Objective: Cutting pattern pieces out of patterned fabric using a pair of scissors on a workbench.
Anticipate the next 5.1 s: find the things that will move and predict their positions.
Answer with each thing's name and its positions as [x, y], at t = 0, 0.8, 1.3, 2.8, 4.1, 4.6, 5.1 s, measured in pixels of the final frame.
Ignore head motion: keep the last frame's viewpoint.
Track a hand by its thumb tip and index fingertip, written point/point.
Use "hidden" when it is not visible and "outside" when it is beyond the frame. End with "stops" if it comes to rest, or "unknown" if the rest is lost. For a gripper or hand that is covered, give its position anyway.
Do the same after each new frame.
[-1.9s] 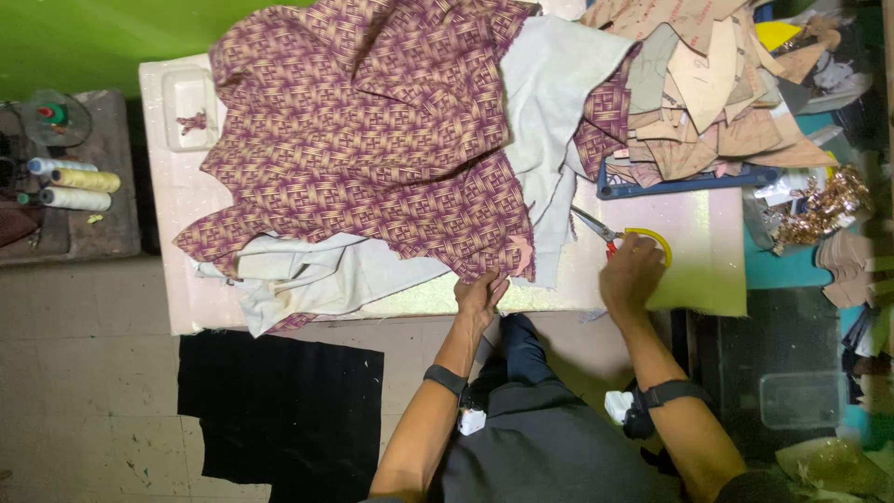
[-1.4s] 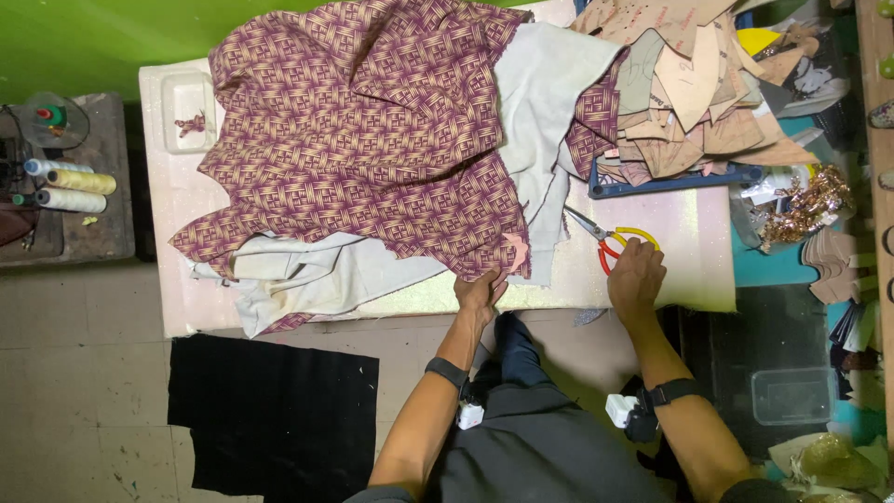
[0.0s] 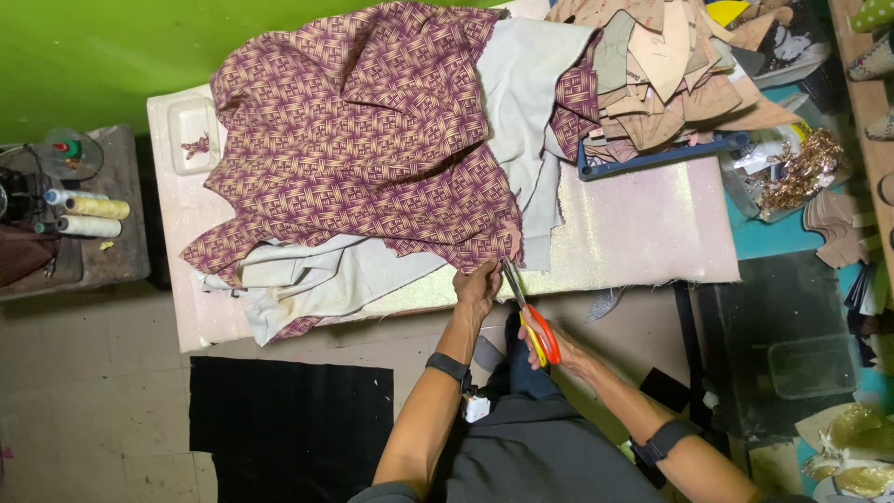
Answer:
red and yellow handled scissors: [527, 310] [519, 301] [520, 304] [518, 308] [510, 297] [508, 281] [505, 267]
large purple patterned fabric: [374, 147] [374, 148] [375, 148] [368, 166] [362, 173] [359, 169] [358, 166]
left hand: [494, 260]/[487, 256] [498, 261]/[494, 260] [500, 260]/[495, 257] [501, 275]/[497, 274] [494, 282]/[492, 280] stops
right hand: [528, 311]/[524, 340] [512, 302]/[515, 329] [511, 308]/[519, 335] [512, 312]/[518, 339] [500, 301]/[508, 327] [500, 283]/[504, 312] [495, 271]/[504, 297]

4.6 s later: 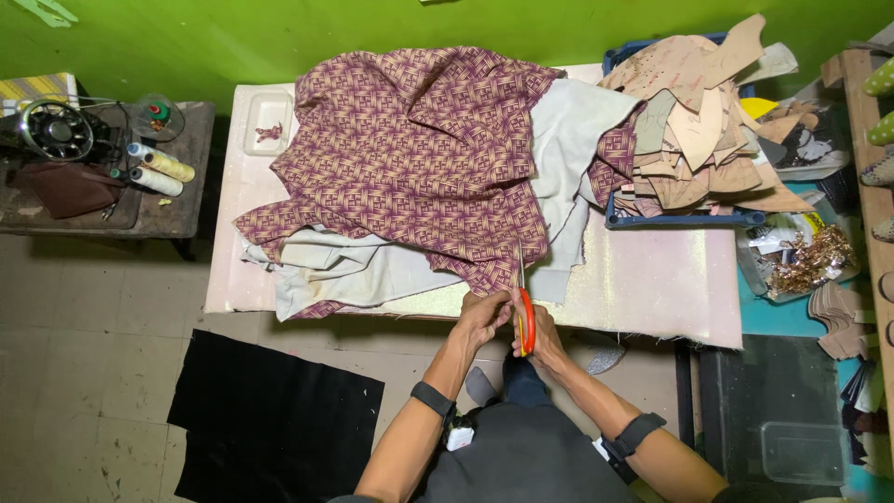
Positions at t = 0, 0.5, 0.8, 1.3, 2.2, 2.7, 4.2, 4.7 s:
red and yellow handled scissors: [524, 296] [522, 280] [520, 271] [535, 267] [562, 269] [548, 266] [535, 270] [519, 252]
left hand: [509, 294]/[506, 291] [507, 291]/[505, 289] [506, 292]/[503, 290] [477, 248]/[460, 263] [549, 240]/[552, 236] [551, 239]/[569, 225] [576, 231]/[583, 217] [573, 240]/[583, 237]
right hand: [518, 293]/[515, 324] [515, 281]/[518, 311] [513, 277]/[521, 308] [526, 281]/[541, 307] [539, 291]/[555, 314] [534, 285]/[542, 311] [523, 286]/[534, 289] [505, 263]/[499, 279]

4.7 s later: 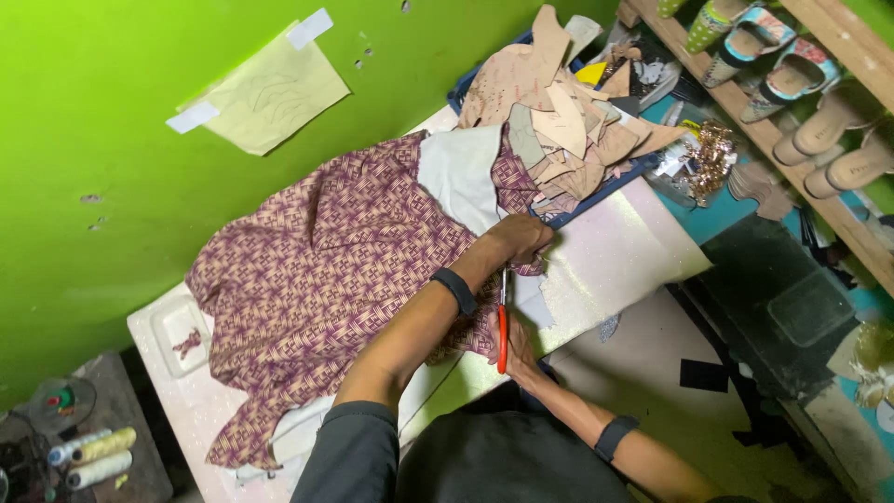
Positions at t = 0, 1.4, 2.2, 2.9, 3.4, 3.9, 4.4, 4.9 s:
red and yellow handled scissors: [503, 312] [542, 290] [518, 266] [413, 332] stops
small pink pattern template: hidden [425, 237] [419, 243] [420, 249] [420, 289] [439, 284] [432, 277] [420, 267]
large purple patterned fabric: [342, 272] [314, 286] stops
small purple patterned fabric piece: hidden [423, 267] [423, 269] [427, 265] [418, 284] [415, 272] [416, 273] [405, 268]
left hand: [532, 256]/[539, 249] [415, 286]/[405, 261] [402, 270]/[398, 245] [415, 277]/[414, 252] [400, 272]/[411, 271] [403, 278]/[396, 262] [408, 273]/[404, 266] [388, 265]/[389, 260]
right hand: [489, 313]/[492, 326] [549, 301]/[566, 282] [541, 281]/[545, 270] [426, 269]/[414, 215] [429, 274]/[417, 255] [432, 266]/[420, 236] [427, 267]/[418, 241] [419, 269]/[415, 242]

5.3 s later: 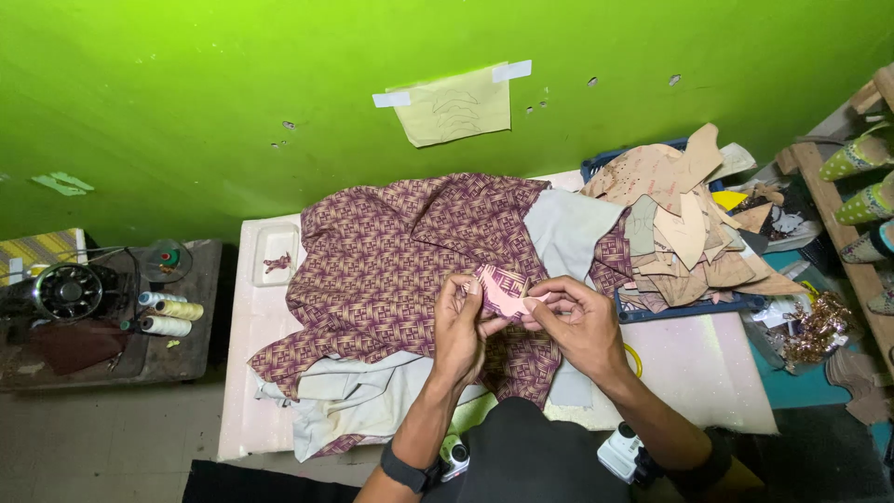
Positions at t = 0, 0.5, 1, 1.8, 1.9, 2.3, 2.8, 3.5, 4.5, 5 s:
small purple patterned fabric piece: [503, 291] [505, 291] [495, 289] [504, 297] [504, 298] [509, 301] [508, 303] [504, 302] [514, 306] [518, 309]
left hand: [475, 282]/[480, 281] [473, 282]/[481, 284] [483, 287]/[483, 273] [483, 285]/[476, 282] [483, 285]/[478, 283] [486, 285]/[480, 281] [490, 288]/[488, 280] [480, 282]/[477, 287] [496, 291]/[491, 276] [507, 304]/[501, 290]
right hand: [530, 305]/[528, 293] [532, 304]/[531, 292] [541, 297]/[543, 267] [528, 310]/[530, 292] [527, 307]/[528, 293] [531, 308]/[531, 283] [531, 314]/[531, 297] [528, 315]/[526, 304] [533, 312]/[538, 287] [522, 320]/[518, 305]

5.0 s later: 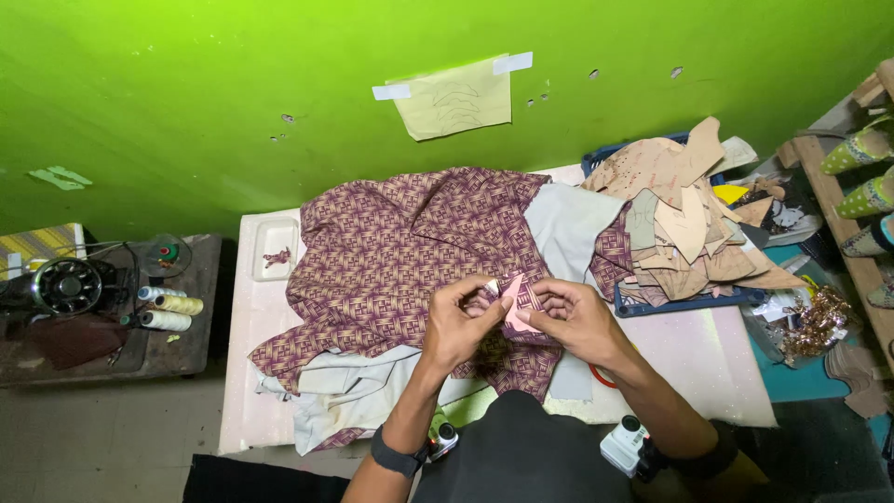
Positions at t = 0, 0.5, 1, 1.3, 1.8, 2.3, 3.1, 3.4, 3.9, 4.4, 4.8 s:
small pink pattern template: [514, 303] [515, 301] [518, 306] [522, 302] [519, 296] [512, 287] [509, 286] [506, 281] [514, 283] stops
small purple patterned fabric piece: [518, 306] [519, 304] [525, 309] [528, 307] [524, 303] [515, 296] [513, 294] [508, 290] [515, 290] stops
left hand: [507, 302]/[500, 287] [509, 304]/[498, 303] [519, 321]/[505, 286] [522, 325]/[511, 287] [520, 319]/[525, 297] [519, 313]/[518, 285] [516, 312]/[514, 281] [510, 307]/[506, 276] [519, 310]/[513, 276] stops
right hand: [522, 317]/[518, 303] [524, 316]/[522, 302] [534, 298]/[528, 288] [537, 293]/[532, 284] [536, 299]/[535, 282] [530, 316]/[532, 296] [529, 319]/[531, 297] [532, 313]/[530, 295] [536, 318]/[534, 296] [534, 316]/[537, 296] [543, 314]/[542, 295]

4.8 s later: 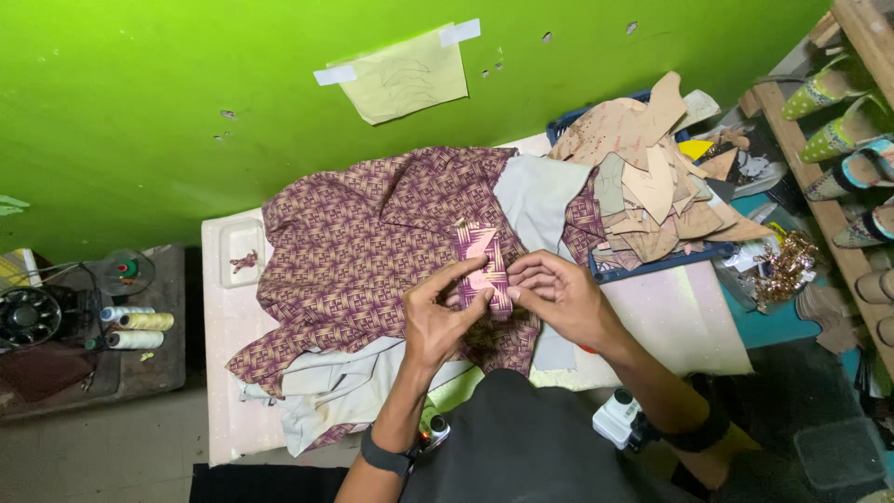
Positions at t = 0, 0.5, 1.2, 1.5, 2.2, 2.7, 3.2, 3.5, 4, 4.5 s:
red and yellow handled scissors: [584, 341] [570, 311] [610, 305] [616, 316] [575, 321] [563, 328] [568, 331] stops
small pink pattern template: [479, 263] [482, 264] [512, 242] [507, 229] [487, 223] stops
small purple patterned fabric piece: [483, 270] [487, 269] [519, 254] [511, 237] [491, 233] [491, 240] stops
left hand: [488, 293]/[481, 260] [492, 293]/[483, 259] [527, 279]/[514, 239] [521, 261]/[507, 221] [503, 260]/[487, 221] stops
right hand: [511, 293]/[510, 273] [584, 332]/[587, 314] [604, 333]/[614, 325] [611, 340]/[609, 298] [596, 351]/[583, 325] [588, 352]/[581, 321] [587, 358]/[583, 324] [587, 357]/[583, 321] [594, 357]/[592, 326] [590, 361]/[601, 327]

